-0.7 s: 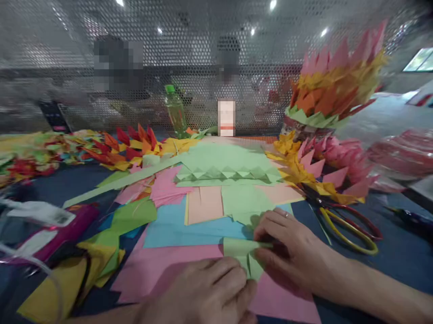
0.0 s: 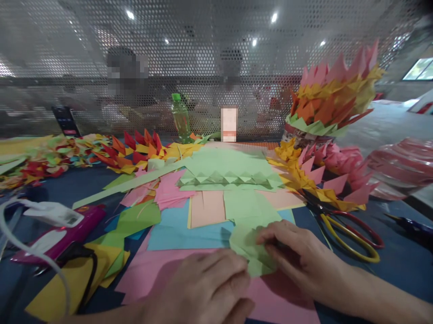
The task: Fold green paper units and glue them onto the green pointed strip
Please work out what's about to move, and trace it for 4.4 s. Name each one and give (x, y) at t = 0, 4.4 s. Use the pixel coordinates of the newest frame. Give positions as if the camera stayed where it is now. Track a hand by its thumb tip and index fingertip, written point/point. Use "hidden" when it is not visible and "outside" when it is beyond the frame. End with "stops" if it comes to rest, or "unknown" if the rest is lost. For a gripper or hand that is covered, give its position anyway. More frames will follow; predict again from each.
small light green folded paper: (253, 250) (214, 204)
scissors with red and yellow handles: (336, 224) (255, 256)
left hand: (244, 292)/(249, 285) (221, 224)/(222, 217)
right hand: (271, 247)/(258, 247) (265, 239)/(244, 225)

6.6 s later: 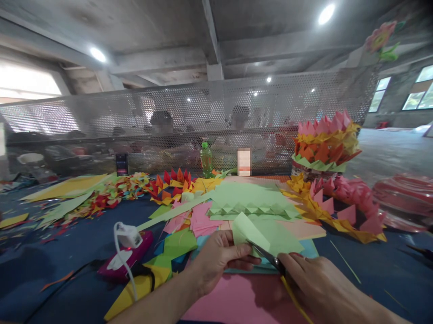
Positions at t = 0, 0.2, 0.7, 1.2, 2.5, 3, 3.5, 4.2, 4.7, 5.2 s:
small light green folded paper: (248, 232) (248, 232) (250, 234) (252, 235) hidden (243, 223) (245, 226) (252, 235) (262, 269) (271, 271)
scissors with red and yellow handles: (282, 269) (282, 269) (281, 269) (283, 272) (346, 257) (353, 262) stops
right hand: (293, 274)/(283, 275) (290, 273)/(284, 278) (292, 276)/(279, 273) (293, 273)/(285, 283) (351, 257)/(341, 254) (271, 277)/(262, 277) (257, 276)/(273, 289) (278, 245)/(261, 229) (274, 283)/(279, 297) (277, 290)/(285, 291)

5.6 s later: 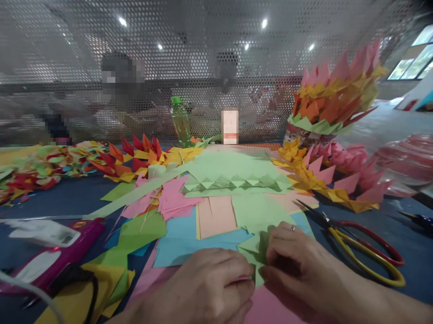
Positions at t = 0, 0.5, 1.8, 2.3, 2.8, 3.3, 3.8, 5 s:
small light green folded paper: (256, 256) (256, 255) (258, 252) (258, 254) (264, 253) (267, 257) (262, 256) (257, 252)
left hand: (255, 291)/(255, 298) (255, 295)/(257, 299) (251, 307)/(255, 298) unknown
right hand: (265, 266)/(279, 275) (266, 263)/(277, 274) (272, 271)/(273, 261) (289, 256)/(269, 248) (300, 253)/(262, 227) (295, 263)/(255, 250) (279, 295)/(279, 298) (267, 259)/(277, 264)

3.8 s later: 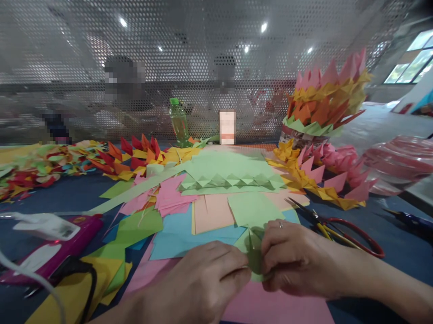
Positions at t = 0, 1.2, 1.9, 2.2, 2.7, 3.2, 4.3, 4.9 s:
small light green folded paper: (253, 249) (249, 247) (250, 246) (250, 249) (251, 255) (251, 254) (249, 263) (248, 259)
right hand: (267, 285)/(267, 286) (258, 253)/(267, 257) (258, 255)/(264, 250) (262, 250)/(264, 243) (266, 249)/(260, 259) (265, 249)/(261, 259) (262, 269)/(263, 283) (258, 277)/(256, 289)

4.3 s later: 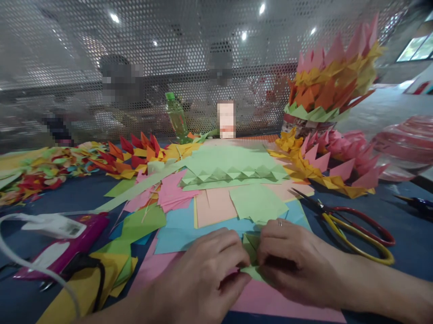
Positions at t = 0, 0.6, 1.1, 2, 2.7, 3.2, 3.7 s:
left hand: (244, 273)/(251, 276) (243, 267)/(248, 284) (244, 263)/(244, 281) (242, 271)/(245, 289) (251, 275)/(252, 280) (245, 290)/(241, 293) unknown
right hand: (266, 260)/(266, 274) (261, 268)/(260, 280) (263, 267)/(259, 277) (262, 270)/(263, 283) (261, 270)/(265, 284) (273, 269)/(265, 288) (276, 270)/(267, 291)

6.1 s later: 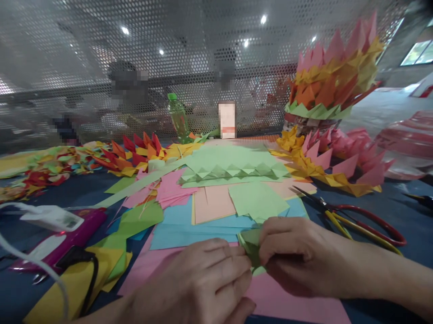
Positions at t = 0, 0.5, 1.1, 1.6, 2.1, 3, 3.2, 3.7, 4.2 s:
small light green folded paper: (251, 248) (252, 249) (253, 248) (253, 248) (254, 246) (256, 248) (257, 249) (260, 251) (255, 242)
left hand: (256, 297)/(256, 286) (258, 301)/(254, 287) (260, 301)/(257, 285) (262, 302)/(259, 279) (262, 304)/(257, 282) unknown
right hand: (276, 259)/(273, 279) (286, 265)/(282, 287) (289, 268)/(287, 286) (282, 268)/(287, 293) (293, 271)/(294, 292) (289, 277)/(295, 288) (287, 265)/(287, 279) (285, 246)/(264, 256) (277, 259)/(272, 269)

